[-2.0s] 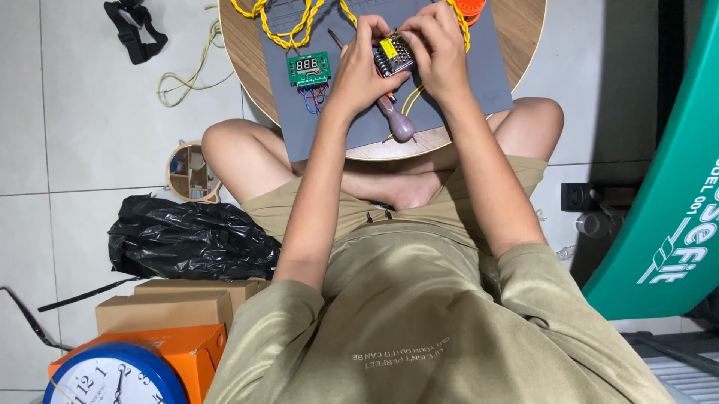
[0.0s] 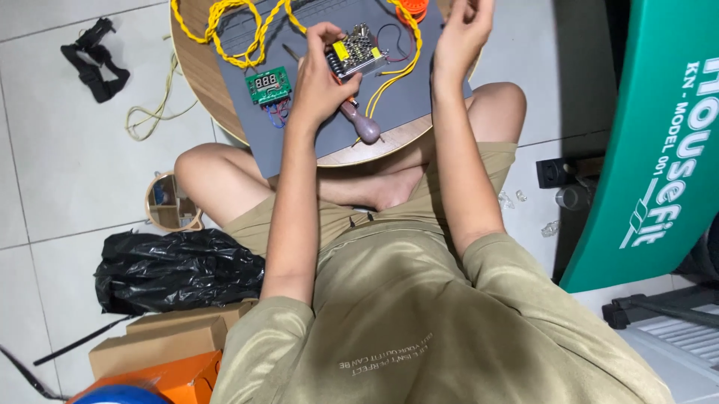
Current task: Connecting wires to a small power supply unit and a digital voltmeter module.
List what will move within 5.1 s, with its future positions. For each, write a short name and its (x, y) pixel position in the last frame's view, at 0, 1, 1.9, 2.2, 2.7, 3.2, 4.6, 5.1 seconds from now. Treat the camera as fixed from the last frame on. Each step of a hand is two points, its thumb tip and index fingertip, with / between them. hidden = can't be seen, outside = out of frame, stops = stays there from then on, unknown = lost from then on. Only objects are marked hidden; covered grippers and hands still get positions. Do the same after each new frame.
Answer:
green digital voltmeter module: (268, 85) (268, 85) (300, 50) (303, 49) (322, 60) (305, 51) stops
left hand: (359, 78)/(337, 33) (369, 64)/(324, 12) (314, 68)/(272, 32) (314, 71)/(270, 31) (328, 79)/(292, 30) (317, 72)/(274, 32) stops

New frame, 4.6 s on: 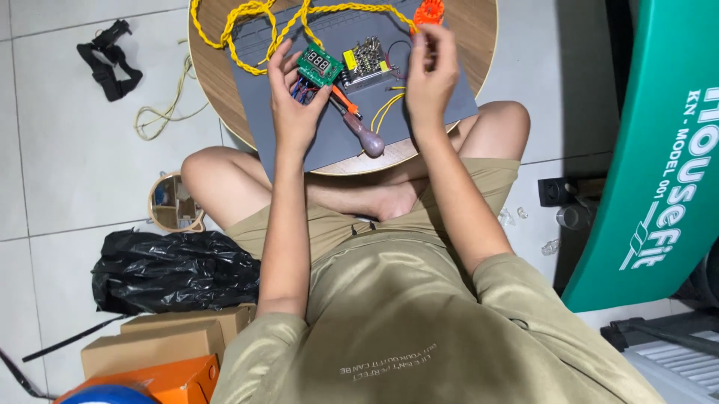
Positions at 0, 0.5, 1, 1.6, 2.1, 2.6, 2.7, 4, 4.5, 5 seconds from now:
green digital voltmeter module: (319, 65) (318, 66) (320, 69) (320, 67) (320, 64) (320, 65) (319, 64) (278, 95) stops
left hand: (329, 85)/(290, 43) (329, 86)/(289, 43) (331, 88)/(291, 45) (329, 87)/(291, 46) (330, 86)/(290, 44) (329, 86)/(290, 44) (330, 87)/(290, 43) (295, 109)/(258, 79) (383, 152)/(384, 138) (365, 147)/(368, 135)
right hand: (422, 37)/(418, 29) (445, 0)/outside outside (471, 6)/(468, 22) (396, 46)/(404, 31) (385, 52)/(387, 43) (384, 51)/(384, 45) (474, 49)/(492, 35) (476, 56)/(496, 38) (475, 56)/(496, 39)

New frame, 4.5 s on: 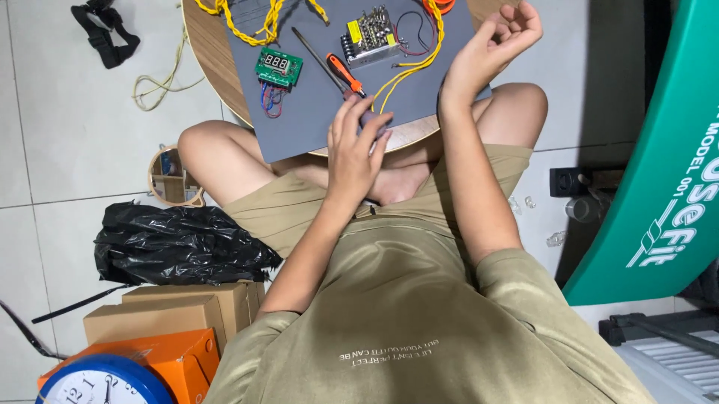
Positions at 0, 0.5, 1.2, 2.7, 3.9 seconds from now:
left hand: (387, 133)/(389, 118) (368, 127)/(371, 113) (366, 127)/(370, 113) (362, 47)/(363, 28) (344, 3)/outside
right hand: (496, 28)/(520, 7) (495, 27)/(520, 7) (498, 22)/(519, 5) (400, 22)/(401, 12) (427, 12)/(425, 9)

